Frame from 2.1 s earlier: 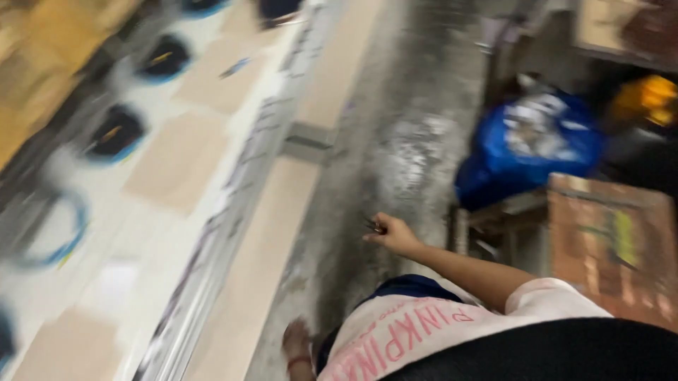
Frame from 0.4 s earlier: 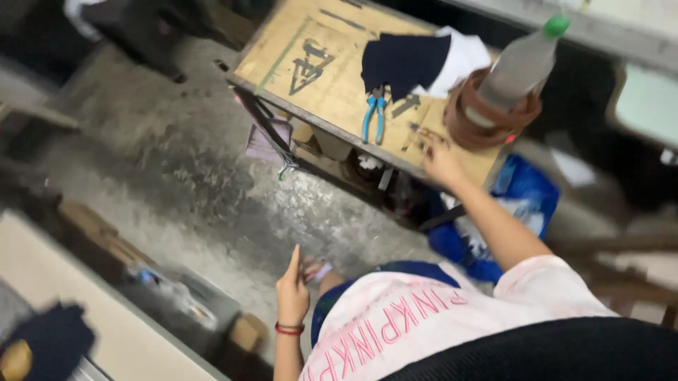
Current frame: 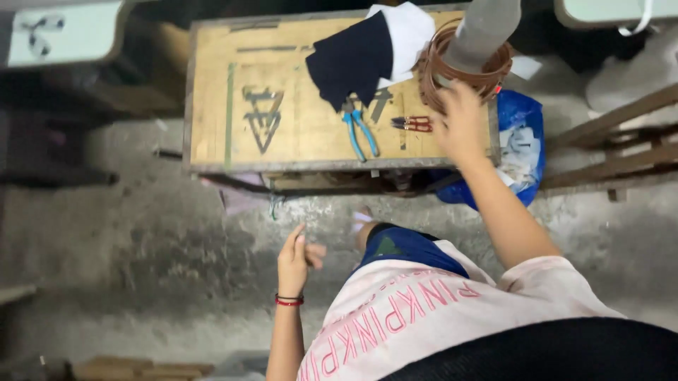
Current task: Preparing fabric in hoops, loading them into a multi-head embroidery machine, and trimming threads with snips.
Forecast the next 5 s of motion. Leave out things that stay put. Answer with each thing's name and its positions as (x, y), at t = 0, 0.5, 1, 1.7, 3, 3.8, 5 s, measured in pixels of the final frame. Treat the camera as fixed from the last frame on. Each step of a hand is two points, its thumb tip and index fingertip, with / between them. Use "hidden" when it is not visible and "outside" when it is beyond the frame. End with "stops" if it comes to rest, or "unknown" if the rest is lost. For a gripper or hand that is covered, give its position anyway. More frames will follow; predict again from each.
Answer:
brown outer hoop ring: hidden hidden (454, 20) (279, 125) (275, 115) (274, 114) (268, 110)
brown inner hoop ring: hidden hidden outside (204, 69) (210, 43) (216, 44) (288, 31)
left hand: (303, 237)/(310, 229) (266, 164)/(271, 159) (232, 119)/(238, 113) (238, 121)/(236, 108) (235, 111)/(228, 96) (241, 114)/(233, 93) (250, 118)/(240, 94)
right hand: (433, 115)/(439, 91) (451, 84)/(457, 78) (406, 40)/(413, 33) (282, 105)/(290, 100) (287, 106)/(286, 84) (279, 102)/(283, 80) (398, 118)/(401, 100)

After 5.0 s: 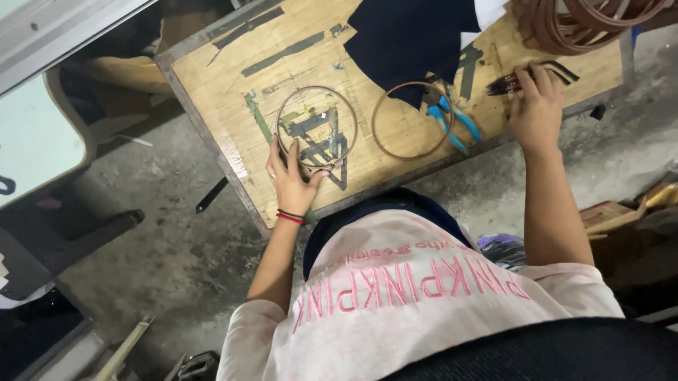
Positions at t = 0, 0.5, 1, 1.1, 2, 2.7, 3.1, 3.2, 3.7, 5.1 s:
red thread snips: (507, 88) (507, 82) (525, 86) (509, 85) (412, 107) (392, 97) (448, 105) (434, 111) (353, 165) (357, 137)
brown inner hoop ring: (412, 121) (412, 121) (412, 121) (412, 121) (412, 121) (412, 121) (441, 92) (412, 92) (291, 149) (307, 130)
navy fabric panel: (408, 40) (408, 40) (416, 22) (417, 18) (323, 139) (320, 136) (320, 136) (320, 137) (316, 138) (322, 137)
left hand: (327, 170)/(295, 141) (320, 155)/(301, 135) (376, 49)/(354, 15) (376, 47)/(353, 16) (281, 141)/(276, 144) (278, 140)/(276, 143) (278, 143)/(277, 144) (278, 143)/(277, 144) (275, 145)/(268, 140) (323, 170)/(280, 128)
right hand: (514, 93)/(517, 68) (515, 85)/(519, 73) (526, 88)/(526, 79) (505, 94)/(509, 80) (406, 110)/(405, 88) (373, 106)/(383, 87) (443, 109)/(444, 100) (430, 112)/(425, 111) (355, 158)/(339, 153) (340, 156)/(338, 100)

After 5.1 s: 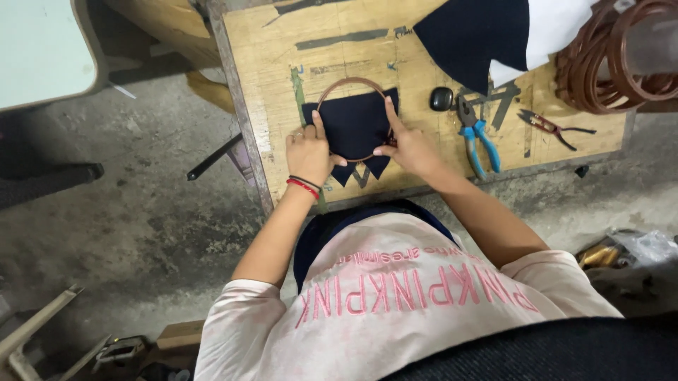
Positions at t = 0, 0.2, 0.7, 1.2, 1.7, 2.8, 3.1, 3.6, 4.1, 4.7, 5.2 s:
red thread snips: (391, 140) (390, 140) hidden hidden hidden hidden hidden (604, 299) (564, 255) hidden hidden
brown outer hoop ring: (355, 120) (353, 122) (351, 123) (347, 124) (383, 152) outside outside outside outside hidden hidden
brown inner hoop ring: (355, 120) (353, 121) (351, 123) (346, 124) (383, 152) outside outside outside outside hidden hidden
navy fabric panel: (354, 131) (352, 134) (349, 136) (342, 129) (365, 147) outside outside outside outside hidden hidden
left hand: (346, 165)/(317, 112) (344, 166)/(315, 113) (345, 167)/(313, 116) (344, 155)/(314, 114) (384, 126)/(380, 97) (515, 253)/(523, 240) (479, 252)/(481, 240) unknown
right hand: (373, 154)/(386, 99) (372, 152)/(386, 98) (371, 154)/(384, 99) (369, 130)/(395, 106) (427, 168)/(437, 153) outside (675, 329)/(640, 321) (624, 308)/(599, 305) (579, 263)/(566, 258) (620, 101)/(651, 77) outside

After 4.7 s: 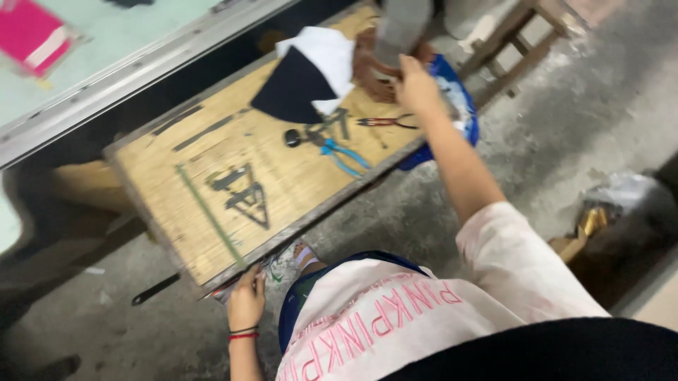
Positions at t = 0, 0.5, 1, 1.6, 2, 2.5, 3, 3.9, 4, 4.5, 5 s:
red thread snips: hidden hidden (274, 157) (284, 155) (298, 153) stops
brown outer hoop ring: hidden (453, 4) (239, 188) (240, 178) stops
brown inner hoop ring: hidden (454, 4) (244, 190) (243, 179) (236, 179) (243, 178) (289, 172) (289, 172) (289, 172) (289, 172) (313, 180)
left hand: (263, 277)/(261, 267) (187, 252)/(190, 240) (222, 209)/(225, 203) (224, 210)/(214, 207) (225, 210)/(201, 194) (228, 213)/(202, 199) (271, 352)/(273, 358) (272, 375)/(275, 378) (260, 376)/(263, 378) (271, 207)/(271, 198) (318, 205)/(319, 200)
right hand: (394, 81)/(398, 60) (427, 24)/(431, 25) (256, 164)/(261, 169) (277, 162)/(276, 145) (253, 175)/(249, 152) (267, 171)/(260, 149) (327, 100)/(325, 91) (331, 79)/(333, 75) (332, 78)/(329, 78) (328, 78)/(329, 73) (331, 72)/(331, 70)

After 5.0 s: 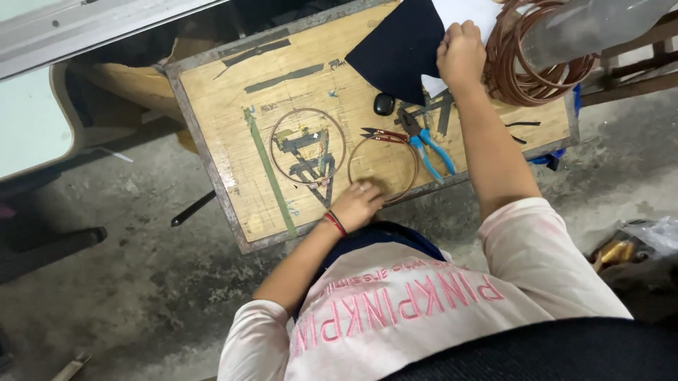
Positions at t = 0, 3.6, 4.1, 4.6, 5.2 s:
brown inner hoop ring: (382, 168) (378, 183) stops
navy fabric panel: (398, 51) (312, 161) stops
left hand: (382, 202)/(384, 196) (271, 168)/(268, 168) stops

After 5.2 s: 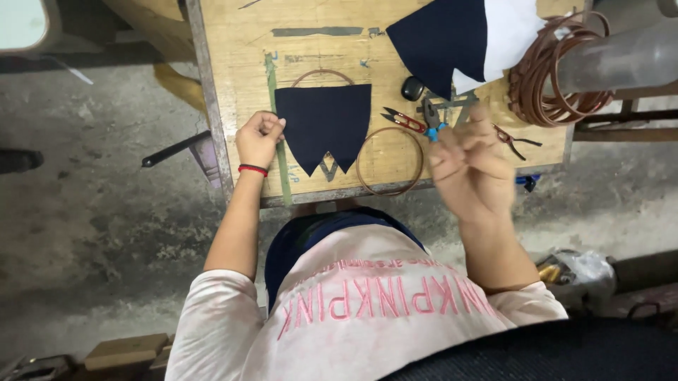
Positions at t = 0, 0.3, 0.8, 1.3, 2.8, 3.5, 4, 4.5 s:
brown inner hoop ring: (390, 161) (390, 161) (387, 162) (346, 116) (326, 105) stops
left hand: (281, 122)/(278, 122) (281, 120)/(278, 121) (282, 119)/(278, 119) (283, 121)/(279, 119) (309, 135)/(289, 96) (316, 147)/(287, 94) stops
right hand: (469, 151)/(478, 109) (461, 142)/(457, 118) (357, 195)/(363, 182) (350, 157)/(349, 161) (343, 141)/(360, 100) (342, 138)/(352, 108) (342, 138)/(352, 119) (343, 139)/(354, 122)

